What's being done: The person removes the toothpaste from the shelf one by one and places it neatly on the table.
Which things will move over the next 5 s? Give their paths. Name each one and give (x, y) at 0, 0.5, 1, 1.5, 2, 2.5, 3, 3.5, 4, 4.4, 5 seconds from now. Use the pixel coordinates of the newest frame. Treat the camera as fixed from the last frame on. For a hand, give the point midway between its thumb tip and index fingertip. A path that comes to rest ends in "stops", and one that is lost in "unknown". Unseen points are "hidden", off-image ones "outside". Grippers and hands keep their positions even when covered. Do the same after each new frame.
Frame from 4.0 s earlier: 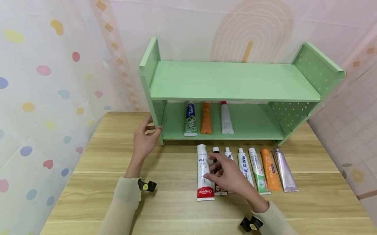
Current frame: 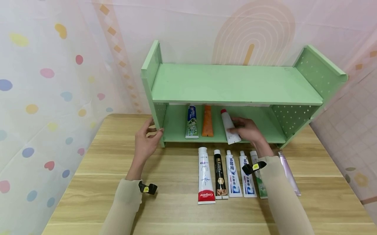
white toothpaste tube with pink-red cap: (230, 127) (234, 131) (241, 137) (254, 145) (268, 154) (287, 160) (300, 169) (303, 173) (299, 174) stops
right hand: (221, 124) (225, 127) (232, 134) (245, 141) (258, 150) (276, 156) (287, 163) (290, 167) (290, 170) (293, 171) (291, 166)

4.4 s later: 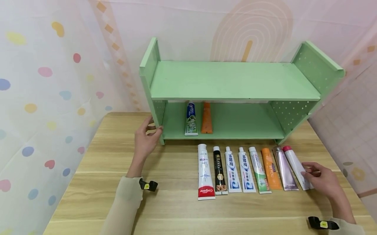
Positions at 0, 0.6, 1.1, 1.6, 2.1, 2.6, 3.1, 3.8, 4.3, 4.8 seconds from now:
right hand: (292, 167) (289, 162) (269, 154) (248, 149) (231, 143) (217, 138) (205, 133) (192, 129) (188, 126) (188, 128)

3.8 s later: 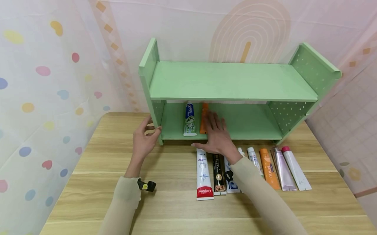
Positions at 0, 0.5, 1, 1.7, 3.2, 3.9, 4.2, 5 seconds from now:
plain orange toothpaste tube: (204, 119) (204, 119) (205, 119) (208, 126) (211, 138) (220, 135) (230, 133) (259, 137)
right hand: (190, 129) (187, 127) (187, 129) (192, 131) (203, 140) (214, 139) (223, 138) (250, 144)

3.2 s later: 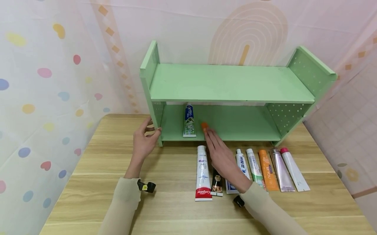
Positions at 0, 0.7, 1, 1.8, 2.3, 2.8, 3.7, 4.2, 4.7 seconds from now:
plain orange toothpaste tube: (211, 139) (220, 136) (229, 134) (258, 138) (275, 142) (290, 148) (306, 154) (308, 161) (305, 164)
right hand: (203, 141) (213, 140) (222, 139) (249, 144) (265, 149) (281, 153) (297, 159) (298, 162) (294, 165)

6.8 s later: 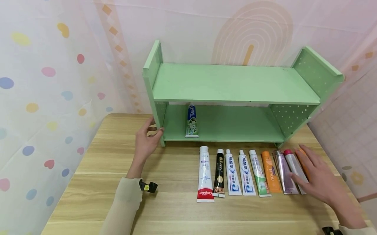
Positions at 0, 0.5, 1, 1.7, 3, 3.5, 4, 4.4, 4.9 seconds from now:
right hand: (280, 160) (262, 153) (244, 143) (223, 138) (187, 129) (177, 125) (172, 127) (174, 128) (177, 131)

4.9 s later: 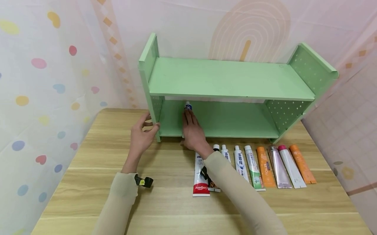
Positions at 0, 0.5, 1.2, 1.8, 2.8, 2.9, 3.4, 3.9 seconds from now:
blue and green Crest toothpaste tube: (188, 119) (190, 123) (190, 131) (187, 140) (182, 160) (182, 161) stops
right hand: (174, 127) (177, 127) (181, 130) (178, 140) (171, 158) (171, 159) (168, 163) (167, 170)

